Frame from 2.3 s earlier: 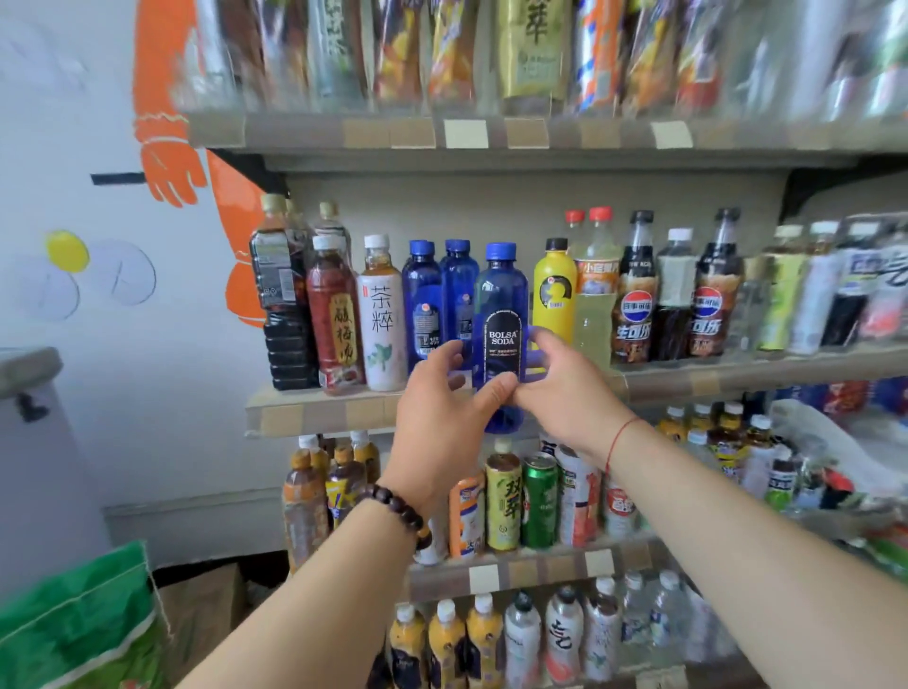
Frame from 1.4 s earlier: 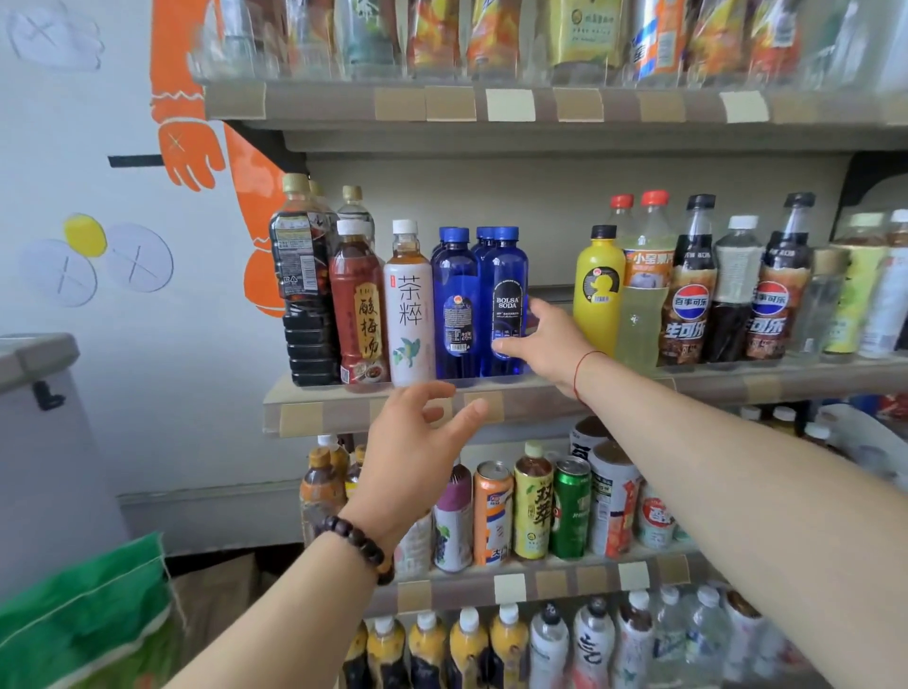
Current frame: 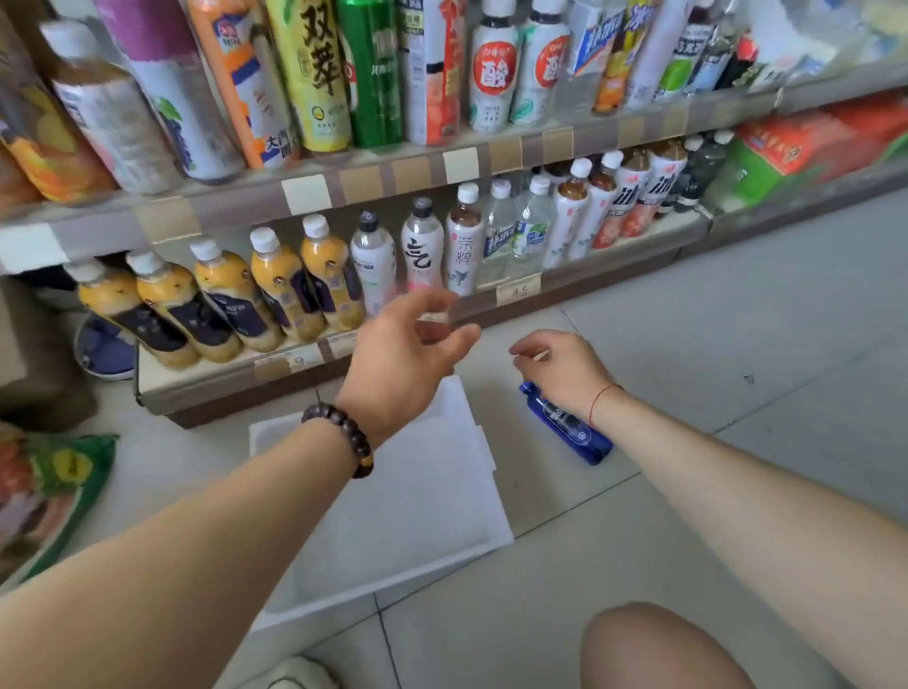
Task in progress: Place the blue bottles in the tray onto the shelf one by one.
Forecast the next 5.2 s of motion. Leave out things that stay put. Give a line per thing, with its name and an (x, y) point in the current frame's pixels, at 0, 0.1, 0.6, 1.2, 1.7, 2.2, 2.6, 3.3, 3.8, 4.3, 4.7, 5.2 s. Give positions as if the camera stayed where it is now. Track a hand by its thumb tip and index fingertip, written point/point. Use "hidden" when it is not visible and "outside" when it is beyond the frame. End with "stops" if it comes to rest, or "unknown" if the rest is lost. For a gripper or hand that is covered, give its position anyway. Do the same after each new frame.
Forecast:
blue soda bottle: (567, 425) (567, 425) (558, 413) (562, 408) (577, 394) (520, 78) outside hidden outside outside outside outside
left hand: (474, 323)/(455, 298) (497, 341)/(476, 315) (529, 392)/(517, 369) (473, 433)/(457, 430) (474, 410)/(460, 402) (566, 265)/(500, 183) outside outside outside outside outside outside
right hand: (519, 360)/(511, 355) (534, 382)/(526, 380) (561, 428)/(565, 412) (569, 427)/(576, 403) (564, 405)/(575, 382) (441, 129)/(493, 61) outside unknown

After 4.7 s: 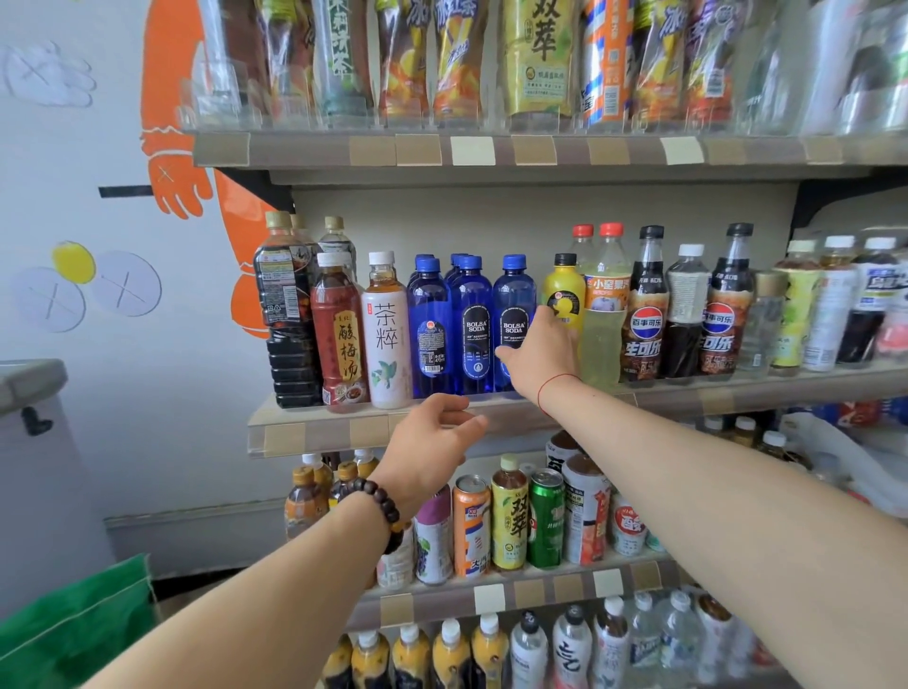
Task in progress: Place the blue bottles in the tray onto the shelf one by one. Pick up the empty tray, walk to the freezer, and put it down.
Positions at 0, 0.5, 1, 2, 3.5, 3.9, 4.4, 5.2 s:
left hand: (482, 412)/(468, 400) (484, 435)/(473, 421) (484, 430)/(468, 410) outside outside outside unknown
right hand: (499, 345)/(530, 323) (509, 346)/(535, 311) (516, 357)/(545, 316) outside outside outside unknown

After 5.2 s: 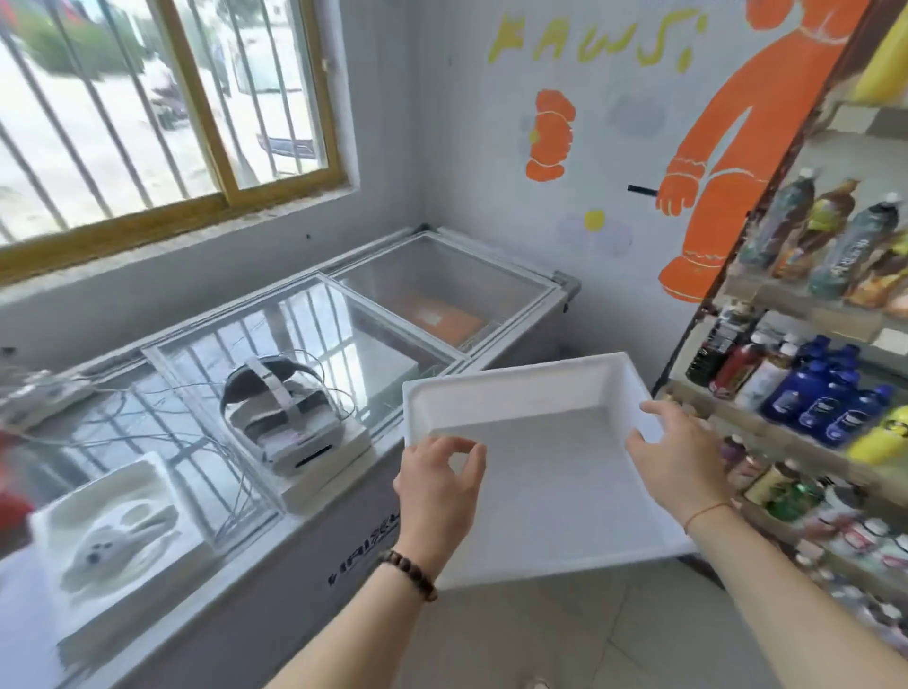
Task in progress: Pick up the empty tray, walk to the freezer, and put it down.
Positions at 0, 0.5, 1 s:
white plastic tray: (539, 470) (445, 340) (411, 306)
left hand: (479, 441)/(481, 449) (403, 333)/(403, 337) (375, 305)/(373, 311)
right hand: (640, 439)/(644, 416) (494, 311)/(496, 294) (443, 287)/(438, 280)

